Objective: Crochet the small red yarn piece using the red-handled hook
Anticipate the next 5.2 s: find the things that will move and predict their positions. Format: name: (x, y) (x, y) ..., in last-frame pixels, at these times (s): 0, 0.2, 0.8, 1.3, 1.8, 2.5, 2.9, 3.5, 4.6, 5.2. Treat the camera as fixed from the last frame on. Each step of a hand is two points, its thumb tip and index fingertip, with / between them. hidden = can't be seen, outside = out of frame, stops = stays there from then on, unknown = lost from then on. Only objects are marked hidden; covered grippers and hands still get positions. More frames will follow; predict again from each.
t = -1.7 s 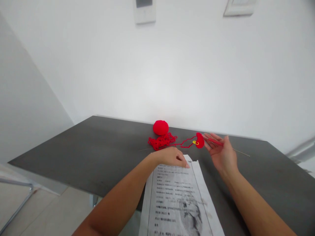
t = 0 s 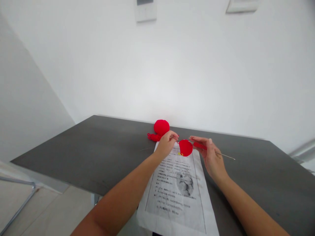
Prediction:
small red crochet piece: (186, 148) (183, 153) (182, 157) (180, 156) (183, 151) (183, 150) (182, 150) (181, 147) (181, 148) (177, 147)
red-handled crochet hook: (201, 146) (198, 150) (196, 152) (194, 153) (198, 151) (199, 152) (204, 156) (198, 158) (196, 159) (199, 156)
left hand: (174, 140)/(179, 139) (176, 135)/(178, 134) (172, 127)/(179, 130) (170, 126)/(172, 121) (180, 136)/(182, 143) (183, 137)/(184, 142) (186, 144)/(186, 137) (183, 140)/(184, 134) (184, 141)/(183, 132) (180, 142)/(181, 134)
right hand: (209, 139)/(194, 140) (205, 142)/(190, 143) (202, 143)/(187, 146) (200, 147)/(186, 149) (201, 147)/(189, 148) (201, 150)/(189, 150) (198, 152)/(188, 150) (190, 155)/(184, 148) (188, 152)/(182, 146) (189, 150)/(183, 147)

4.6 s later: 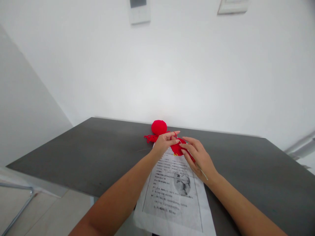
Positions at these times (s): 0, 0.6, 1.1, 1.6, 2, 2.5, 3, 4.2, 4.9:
small red crochet piece: (178, 147) (174, 147) (171, 146) (169, 147) (170, 150) (174, 155) (176, 151) (173, 150) (172, 153)
red-handled crochet hook: (192, 158) (195, 155) (196, 154) (198, 154) (200, 149) (200, 152) (196, 156) (195, 155) (194, 148)
left hand: (180, 140)/(180, 132) (177, 142)/(178, 134) (173, 143)/(176, 140) (172, 144)/(175, 141) (174, 146)/(176, 143) (178, 150)/(181, 146) (181, 145)/(181, 138) (180, 148)/(182, 144) (180, 152)/(182, 147)
right hand: (184, 151)/(179, 146) (186, 149)/(180, 146) (186, 149)/(179, 147) (187, 150)/(180, 150) (188, 146)/(184, 146) (187, 147)/(184, 147) (186, 150)/(180, 148) (184, 151)/(180, 148) (186, 145)/(184, 147)

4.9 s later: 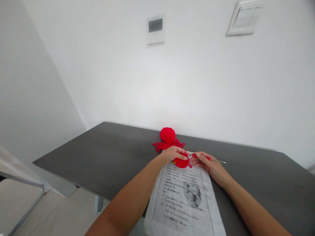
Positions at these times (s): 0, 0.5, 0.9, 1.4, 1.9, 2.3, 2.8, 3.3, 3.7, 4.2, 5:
small red crochet piece: (182, 161) (183, 163) (185, 163) (183, 162) (186, 156) (184, 158) (180, 157) (175, 156) (174, 157) stops
red-handled crochet hook: (205, 157) (202, 158) (203, 157) (203, 158) (208, 162) (208, 163) (209, 165) stops
left hand: (190, 161)/(191, 155) (189, 160)/(191, 156) (187, 161)/(191, 155) (189, 159)/(190, 154) (190, 155)/(191, 151) (191, 153)/(190, 148) (187, 152)/(188, 148) (183, 153)/(186, 149) (181, 156)/(185, 152) (180, 157)/(183, 155) (179, 158)/(182, 156)
right hand: (196, 154)/(193, 156) (199, 152)/(194, 156) (198, 153)/(194, 156) (197, 153)/(193, 156) (195, 157)/(192, 155) (196, 157)/(192, 154) (197, 159)/(191, 156) (197, 160)/(191, 157) (197, 162)/(191, 160) (197, 165)/(189, 163) (197, 165)/(191, 164)

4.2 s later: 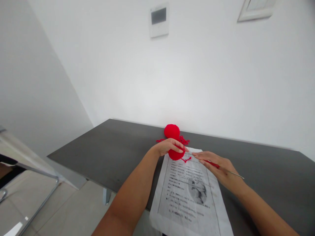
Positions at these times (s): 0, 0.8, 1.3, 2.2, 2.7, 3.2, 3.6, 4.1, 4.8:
small red crochet piece: (176, 153) (177, 155) (186, 155) (177, 153) (177, 155) (184, 156) (185, 157) (189, 163) (191, 157)
red-handled crochet hook: (214, 165) (215, 164) (221, 161) (220, 162) (220, 160) (218, 162) (217, 163) (217, 169) (224, 160)
left hand: (184, 154)/(187, 151) (183, 155)/(187, 153) (188, 153)/(190, 149) (186, 153)/(190, 149) (186, 155)/(189, 152) (191, 153)/(191, 151) (193, 155)/(197, 144) (198, 161)/(202, 151) (195, 148)/(196, 149)
right hand: (202, 162)/(194, 160) (202, 162)/(196, 161) (205, 155)/(200, 155) stops

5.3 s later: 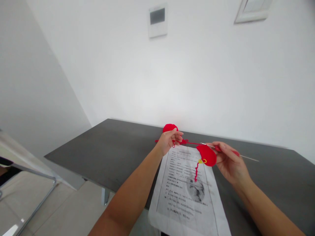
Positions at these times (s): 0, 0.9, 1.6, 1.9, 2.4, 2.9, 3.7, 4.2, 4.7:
small red crochet piece: (207, 155) (224, 143) (218, 147) (216, 150) (207, 155) (192, 167) (197, 158) (191, 157) (188, 158)
red-handled crochet hook: (228, 151) (239, 150) (232, 150) (231, 150) (226, 150) (214, 156) (223, 154) (222, 157) (226, 157)
loose tangle of red yarn: (172, 142) (176, 141) (184, 154) (182, 139) (172, 140) stops
left hand: (178, 128)/(182, 135) (169, 146)/(173, 145) (181, 151)/(186, 148) (175, 140)/(183, 137) (187, 137)/(193, 137) (177, 128)/(186, 126) (189, 137)/(195, 147) (197, 153)/(197, 141) (193, 152)/(197, 144)
right hand: (220, 144)/(215, 144) (232, 141)/(233, 139) (224, 143)/(224, 140) (222, 143)/(221, 141) (216, 145)/(213, 144) (202, 150)/(197, 154) (209, 147)/(203, 148) (206, 149)/(200, 150) (209, 150)/(204, 153)

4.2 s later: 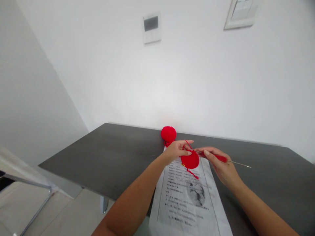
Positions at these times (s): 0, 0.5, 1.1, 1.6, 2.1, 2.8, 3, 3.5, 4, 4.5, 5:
red-handled crochet hook: (220, 158) (224, 159) (223, 162) (218, 165) (215, 166) (222, 162) (222, 164) (216, 168) (214, 170) (209, 168) (205, 167)
left hand: (195, 155)/(195, 143) (192, 155)/(195, 146) (191, 156)/(195, 149) (187, 154)/(194, 149) (186, 153)/(193, 147) (188, 154)/(192, 153) (187, 154)/(194, 149) (186, 152)/(193, 150) (186, 152)/(194, 146) (190, 152)/(193, 142) (193, 157)/(193, 146)
right hand: (204, 151)/(199, 152) (207, 152)/(202, 155) (204, 156)/(199, 160) (200, 157)/(197, 162) (200, 157)/(196, 162) (203, 155)/(199, 159) (203, 155)/(198, 159) (200, 158)/(195, 160) (199, 159)/(193, 160) (197, 159)/(193, 154) (192, 161)/(188, 156)

